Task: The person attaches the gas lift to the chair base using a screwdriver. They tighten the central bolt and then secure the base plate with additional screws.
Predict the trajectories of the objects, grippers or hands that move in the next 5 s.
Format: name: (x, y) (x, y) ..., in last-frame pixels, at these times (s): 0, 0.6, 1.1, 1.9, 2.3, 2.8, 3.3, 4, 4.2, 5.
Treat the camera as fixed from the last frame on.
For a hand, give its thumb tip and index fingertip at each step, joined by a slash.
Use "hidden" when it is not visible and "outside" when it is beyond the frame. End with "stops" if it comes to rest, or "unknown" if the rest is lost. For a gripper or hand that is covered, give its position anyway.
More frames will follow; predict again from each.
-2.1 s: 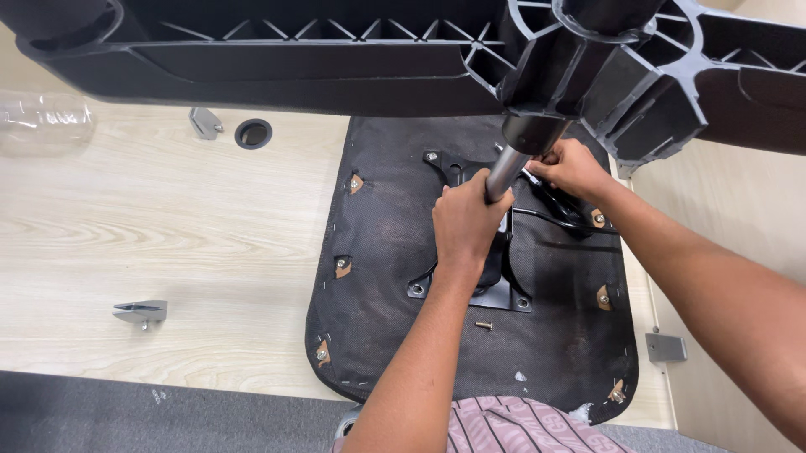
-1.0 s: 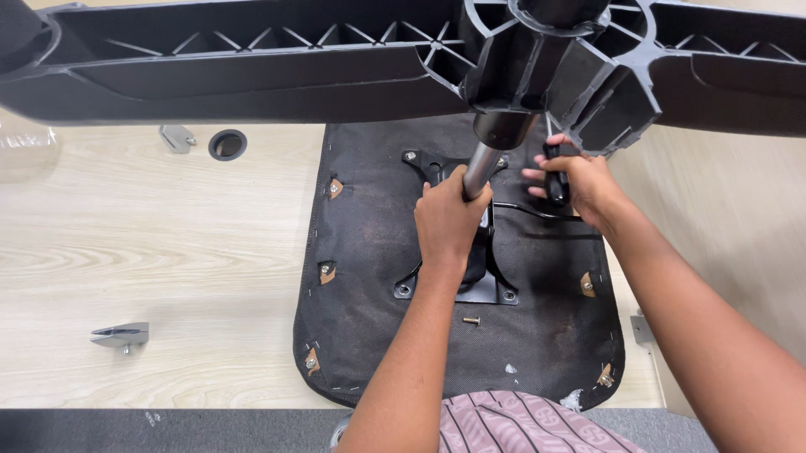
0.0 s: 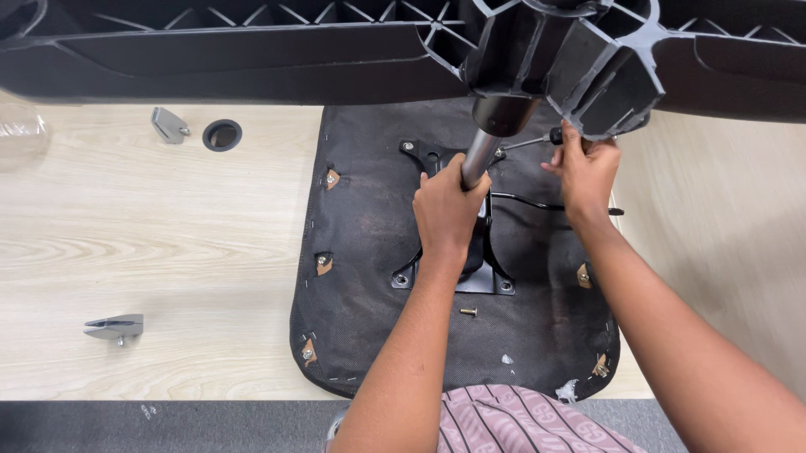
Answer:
black-handled screwdriver: (552, 137) (531, 129) (543, 117) hidden hidden hidden (575, 162) (558, 181) (553, 187) (557, 164)
right hand: (568, 125)/(563, 135) (534, 118)/(552, 105) (566, 105)/(566, 96) (558, 101)/(566, 87) (559, 96)/(562, 78) (567, 102)/(564, 95) (574, 97)/(571, 85) (494, 153)/(507, 134) (493, 148)/(505, 136) (490, 159)/(491, 132)

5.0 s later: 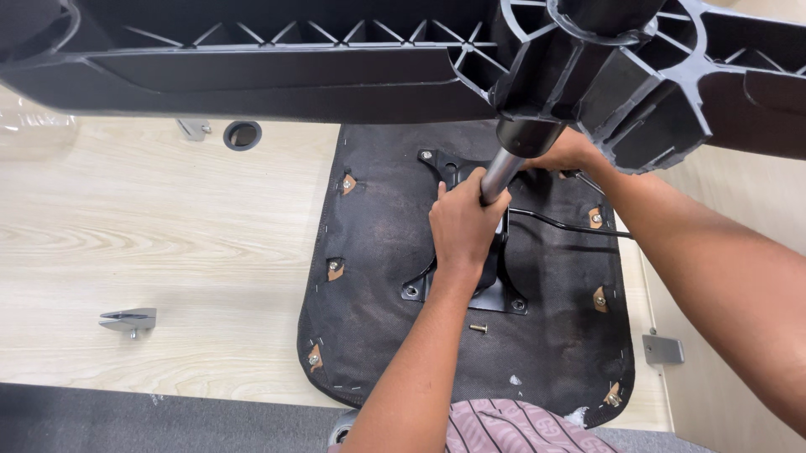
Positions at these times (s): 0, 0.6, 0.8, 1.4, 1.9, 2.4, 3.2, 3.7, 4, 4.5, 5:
black-handled screwdriver: (579, 177) (590, 197) (592, 196) (573, 191) (597, 202) (548, 153) (549, 150) (549, 148) (599, 226) (578, 270) (544, 294)
small metal bolt: hidden (523, 172) (524, 171) (521, 167) (520, 165) (523, 165) (523, 166) (524, 167) (536, 209) (512, 242) (469, 273)
left hand: (501, 184)/(488, 197) (519, 183)/(507, 178) (515, 179)/(505, 175) (504, 174)/(500, 182) (509, 177)/(504, 189) (509, 171)/(507, 176) (505, 179)/(504, 179) (507, 182)/(504, 181) (514, 184)/(506, 188) (509, 252)/(486, 242) (474, 284)/(465, 271)
right hand: (510, 169)/(512, 141) (529, 157)/(540, 138) (533, 154)/(538, 141) (533, 176)/(540, 154) (543, 144)/(557, 150) (525, 167)/(536, 159) (510, 168)/(524, 155) (524, 165)/(543, 143) (546, 200)/(553, 205) (517, 248)/(517, 248) (483, 273)/(487, 275)

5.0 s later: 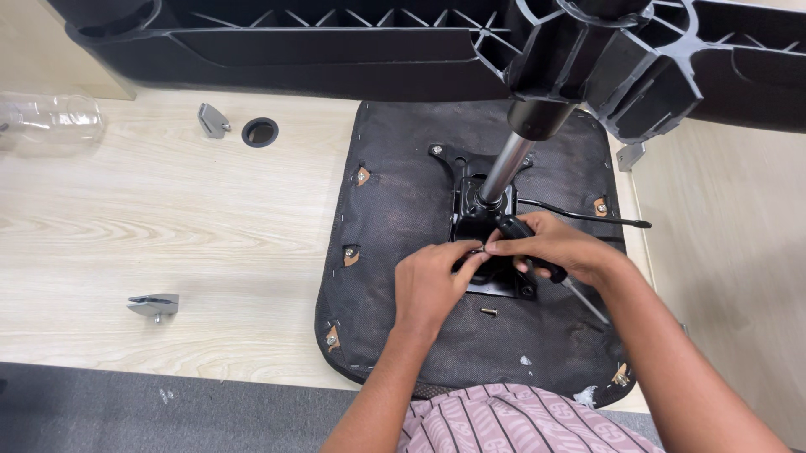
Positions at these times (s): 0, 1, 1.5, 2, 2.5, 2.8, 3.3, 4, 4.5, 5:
black-handled screwdriver: (550, 267) (561, 132) (487, 122) (487, 113) (472, 112) stops
small metal bolt: (479, 249) (456, 295) stops
left hand: (485, 256)/(475, 245) (484, 225)/(453, 195) (479, 225)/(452, 193) (478, 224)/(467, 191) stops
right hand: (492, 248)/(496, 252) (597, 107)/(587, 111) (530, 103)/(519, 101) (528, 95)/(518, 97) (495, 92)/(492, 94) (501, 104)/(498, 102) (513, 95)/(503, 96) (513, 98)/(514, 91) (519, 95)/(516, 91) (514, 103)/(513, 101)

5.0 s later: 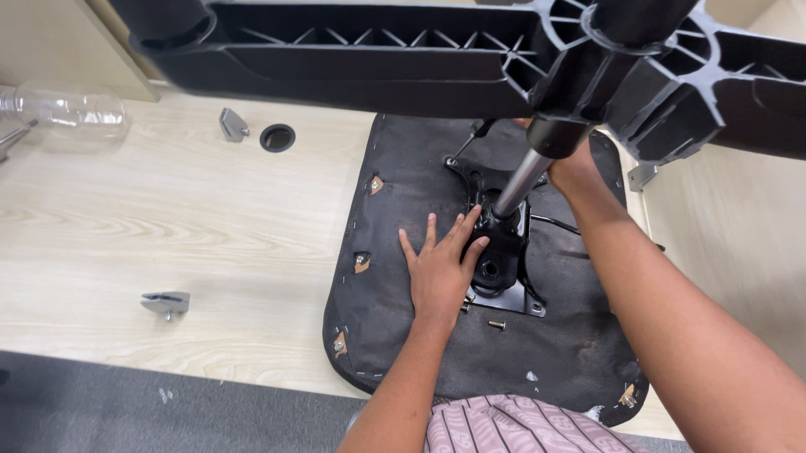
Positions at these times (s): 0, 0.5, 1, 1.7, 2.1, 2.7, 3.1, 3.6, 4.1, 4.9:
black-handled screwdriver: (480, 130) (479, 134) (481, 136) (477, 141) (469, 144) (478, 139) (484, 137) (485, 135) (487, 134) (479, 134)
right hand: (528, 121)/(526, 119) (550, 115)/(544, 109) (548, 117)/(545, 113) (540, 135)/(541, 119) (539, 144)/(533, 133) (547, 128)/(540, 117) (537, 130)/(539, 122) (533, 131)/(540, 119) (529, 132)/(535, 123) (545, 123)/(544, 112)

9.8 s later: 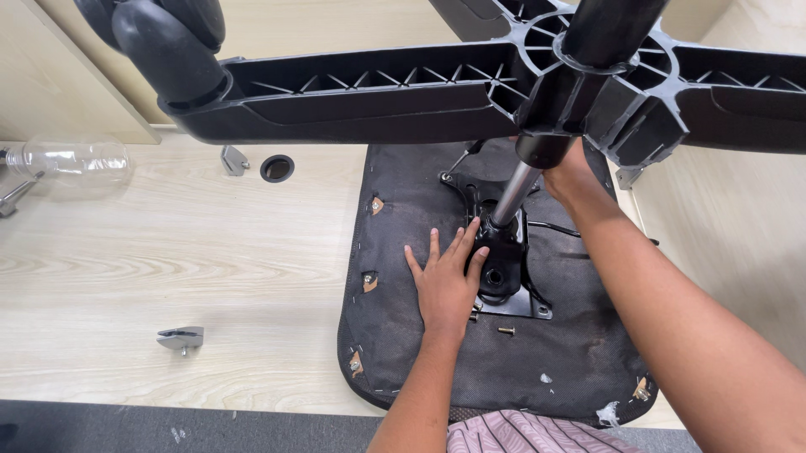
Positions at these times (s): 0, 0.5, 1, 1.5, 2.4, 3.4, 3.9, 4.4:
right hand: (532, 129)/(530, 121) (531, 128)/(529, 124) (534, 133)/(524, 125) (528, 133)/(522, 128) (537, 124)/(531, 124) (529, 129)/(520, 126) (517, 140)/(512, 140) (535, 124)/(525, 124)

